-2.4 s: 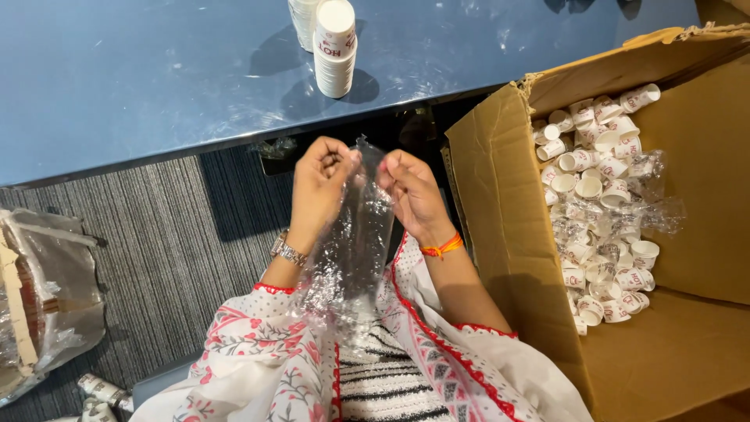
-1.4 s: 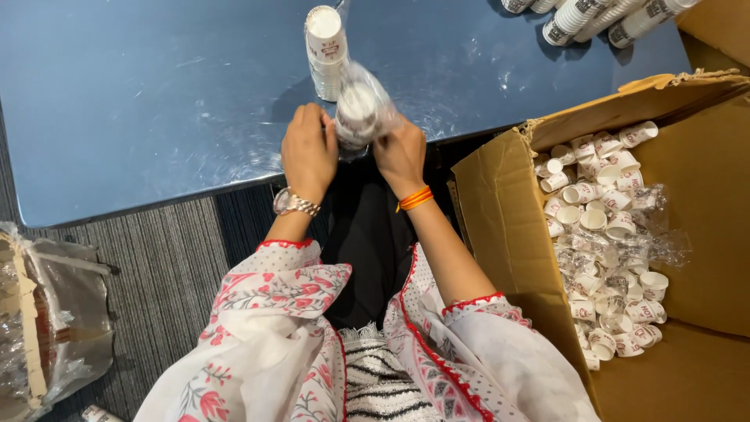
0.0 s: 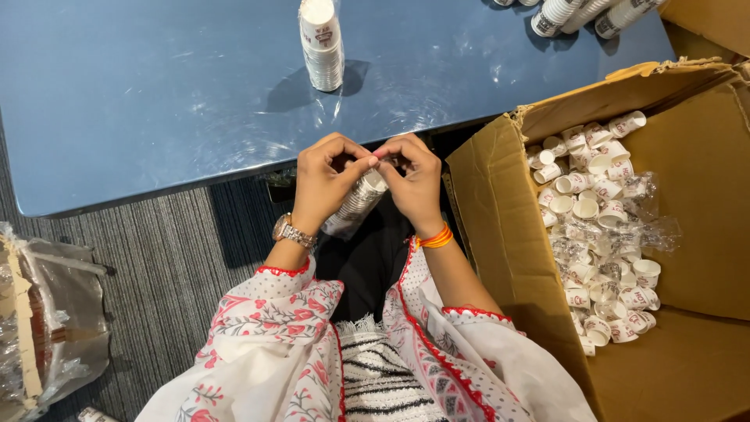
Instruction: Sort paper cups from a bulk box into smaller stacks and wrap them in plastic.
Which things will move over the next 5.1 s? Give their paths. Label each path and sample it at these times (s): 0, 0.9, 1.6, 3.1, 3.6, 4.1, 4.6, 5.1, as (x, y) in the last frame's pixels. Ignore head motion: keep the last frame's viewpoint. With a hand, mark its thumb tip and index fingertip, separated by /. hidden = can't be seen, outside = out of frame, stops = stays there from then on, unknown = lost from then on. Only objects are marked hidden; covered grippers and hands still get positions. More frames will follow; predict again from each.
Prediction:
tall stack of paper cups: (357, 202) (372, 194) (365, 217) (347, 38) stops
clear plastic sleeve: (356, 204) (373, 191) (366, 219) (352, 39) stops
nested stack of paper cups: hidden hidden hidden hidden hidden (591, 219) (567, 178) (573, 175)
white printed paper cup: hidden hidden hidden hidden hidden hidden (584, 221) (600, 200)
left hand: (372, 160)/(363, 153) (385, 176)/(365, 151) (368, 167)/(360, 164) (394, 177)/(379, 131) (586, 207)/(591, 195) (582, 220)/(590, 200) (583, 203)/(574, 162) (580, 190)/(564, 149)
right hand: (377, 160)/(379, 150) (380, 162)/(392, 149) (375, 169)/(378, 131) (399, 244)/(399, 208) (588, 246)/(584, 229) (523, 245)/(531, 211) (574, 233)/(590, 198) (573, 223)/(602, 170)

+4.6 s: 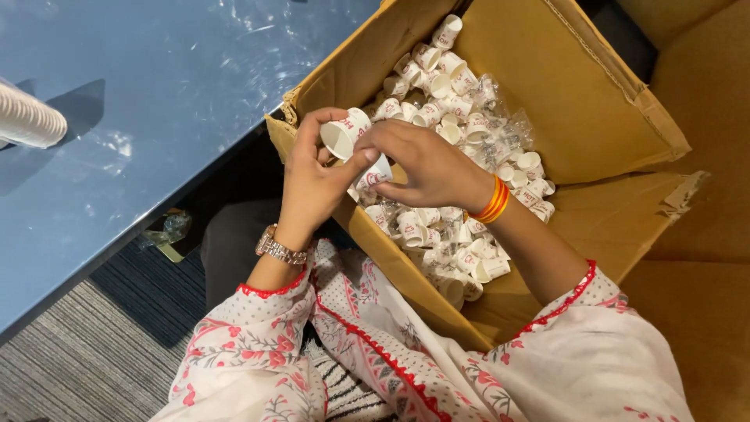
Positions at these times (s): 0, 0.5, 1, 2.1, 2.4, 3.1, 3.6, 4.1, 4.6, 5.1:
nested stack of paper cups: (343, 134) (333, 135) (299, 201) (286, 189) (300, 184) (309, 198) (308, 201) (325, 197) (307, 206) (301, 193)
white printed paper cup: (373, 173) (367, 149) hidden hidden hidden hidden hidden hidden hidden hidden
white printed paper cup: hidden hidden hidden (350, 123) (314, 171) hidden hidden hidden hidden hidden
few nested paper cups: hidden hidden hidden hidden hidden hidden (355, 153) (345, 185) hidden hidden
left hand: (370, 152)/(344, 113) (352, 145)/(319, 109) (321, 200)/(317, 171) (322, 194)/(302, 153) (331, 194)/(303, 139) (338, 207)/(323, 163) (339, 208)/(315, 165) (338, 218)/(321, 170) (335, 216)/(319, 171) (317, 196)/(304, 157)
right hand: (375, 188)/(361, 150) (362, 183)/(347, 120) (311, 232)/(288, 135) (353, 151)/(351, 111) (336, 179)/(320, 169) (400, 147)/(392, 138) (363, 139)/(354, 126) (350, 167)/(339, 159) (349, 163)/(346, 156) (390, 179)/(383, 168)

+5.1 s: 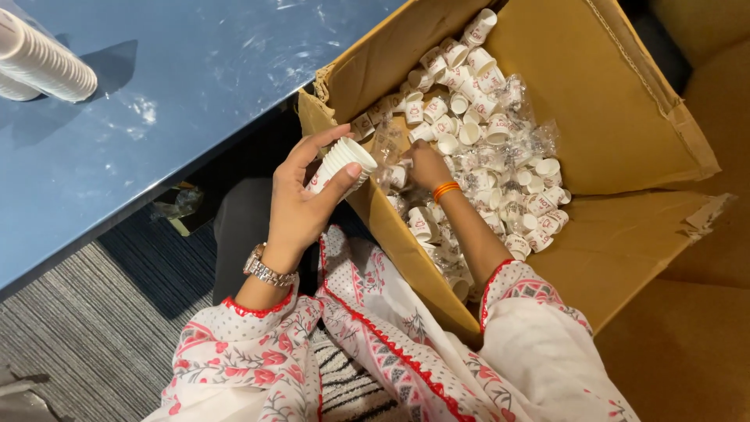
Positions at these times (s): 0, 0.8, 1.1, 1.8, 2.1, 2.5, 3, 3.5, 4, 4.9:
nested stack of paper cups: (342, 166) (335, 173) (337, 172) (332, 178) (335, 176) (320, 164) (327, 171) (331, 171) (334, 173) (333, 167)
white printed paper cup: hidden (410, 148) (403, 113) hidden hidden hidden hidden hidden hidden hidden
white printed paper cup: hidden hidden (438, 120) (386, 148) (381, 139) (331, 147) hidden hidden hidden hidden
white printed paper cup: hidden hidden hidden hidden hidden hidden hidden hidden (455, 125) (364, 130)
left hand: (359, 170)/(349, 131) (360, 181)/(346, 139) (360, 181)/(346, 138) (357, 189)/(346, 142) (354, 183)/(344, 141) (329, 164)/(315, 124) (341, 172)/(331, 135) (342, 174)/(334, 137) (349, 178)/(340, 140) (351, 177)/(336, 127)
right hand: (411, 169)/(404, 157) (401, 167)/(398, 142) (422, 131)/(402, 100) (368, 167)/(365, 140) (392, 120)/(390, 123) (364, 142)/(346, 129) (435, 158)/(437, 130) (459, 147)/(453, 153) (445, 133)/(456, 117) (377, 149)/(383, 150)

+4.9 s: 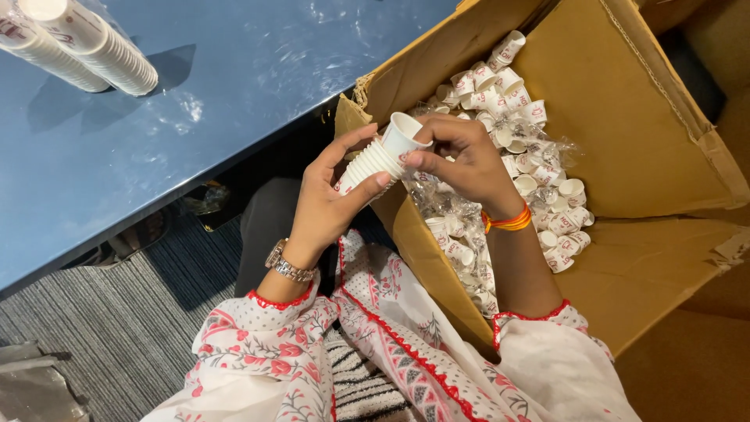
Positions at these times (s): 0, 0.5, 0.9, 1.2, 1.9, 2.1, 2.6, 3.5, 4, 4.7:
nested stack of paper cups: (369, 169) (371, 168) (378, 181) (377, 174) (368, 177) (359, 175) (361, 198) (373, 193) (366, 185) (371, 184)
white printed paper cup: (402, 136) (392, 151) hidden hidden hidden hidden hidden hidden hidden hidden
white printed paper cup: hidden hidden hidden hidden (445, 160) (463, 125) (415, 177) hidden hidden hidden
left hand: (387, 179)/(375, 130) (385, 184)/(379, 140) (397, 197)/(387, 141) (396, 193)/(388, 138) (386, 194)/(376, 142) (377, 190)/(366, 139) (377, 222)/(381, 161) (381, 207)/(375, 148) (373, 202)/(372, 150) (381, 203)/(376, 149)
right hand: (413, 155)/(418, 156) (436, 145)/(433, 116) (403, 168)/(394, 149) (448, 124)/(444, 115) (441, 168)/(444, 149) (458, 135)/(464, 117) (429, 194)/(409, 162) (414, 157)/(429, 100) (459, 134)/(453, 125) (442, 124)/(429, 117)

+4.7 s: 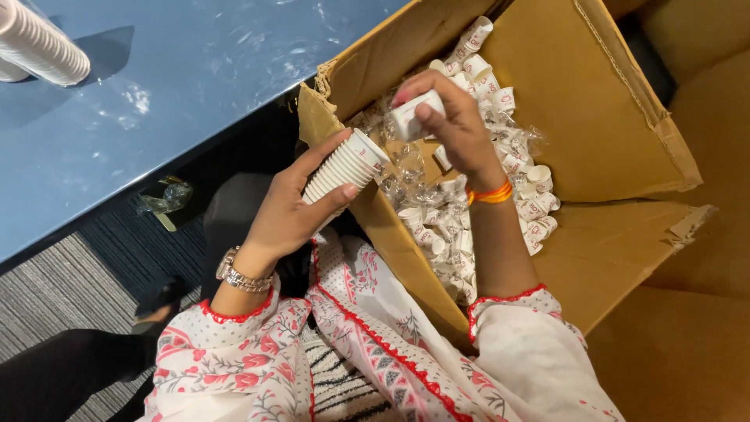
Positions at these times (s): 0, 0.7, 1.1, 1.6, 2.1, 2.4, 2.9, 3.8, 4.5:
nested stack of paper cups: (345, 171) (349, 174) (360, 171) (365, 168) (364, 179) (365, 185) (356, 167) (356, 184) (352, 187)
white printed paper cup: hidden (452, 140) (433, 124) (395, 150) hidden hidden hidden hidden hidden
white printed paper cup: hidden hidden hidden hidden hidden hidden (438, 152) (383, 151) hidden
left hand: (356, 191)/(348, 135) (358, 189)/(351, 138) (371, 188)/(363, 140) (371, 184)/(359, 144) (366, 202)/(355, 133) (371, 211)/(372, 139) (366, 192)/(359, 124) (363, 206)/(357, 145) (361, 206)/(356, 150)
right hand: (414, 108)/(402, 102) (450, 141)/(453, 129) (425, 139)/(441, 122) (399, 164)/(377, 122) (393, 182)/(372, 110) (434, 118)/(408, 92) (430, 155)/(433, 138) (411, 126)/(401, 120) (421, 120)/(414, 102)

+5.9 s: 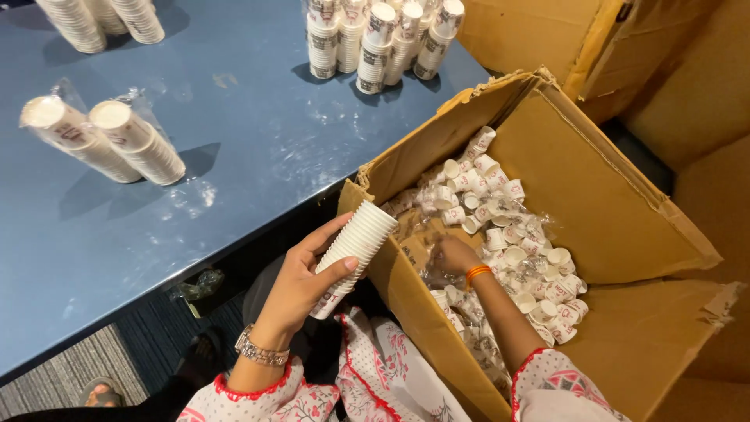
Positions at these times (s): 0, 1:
nested stack of paper cups: (353, 252) (196, 189)
clear plastic sleeve: (436, 265) (248, 196)
left hand: (356, 263)/(352, 217) (156, 174)/(189, 165)
right hand: (432, 259)/(435, 257) (236, 176)/(227, 177)

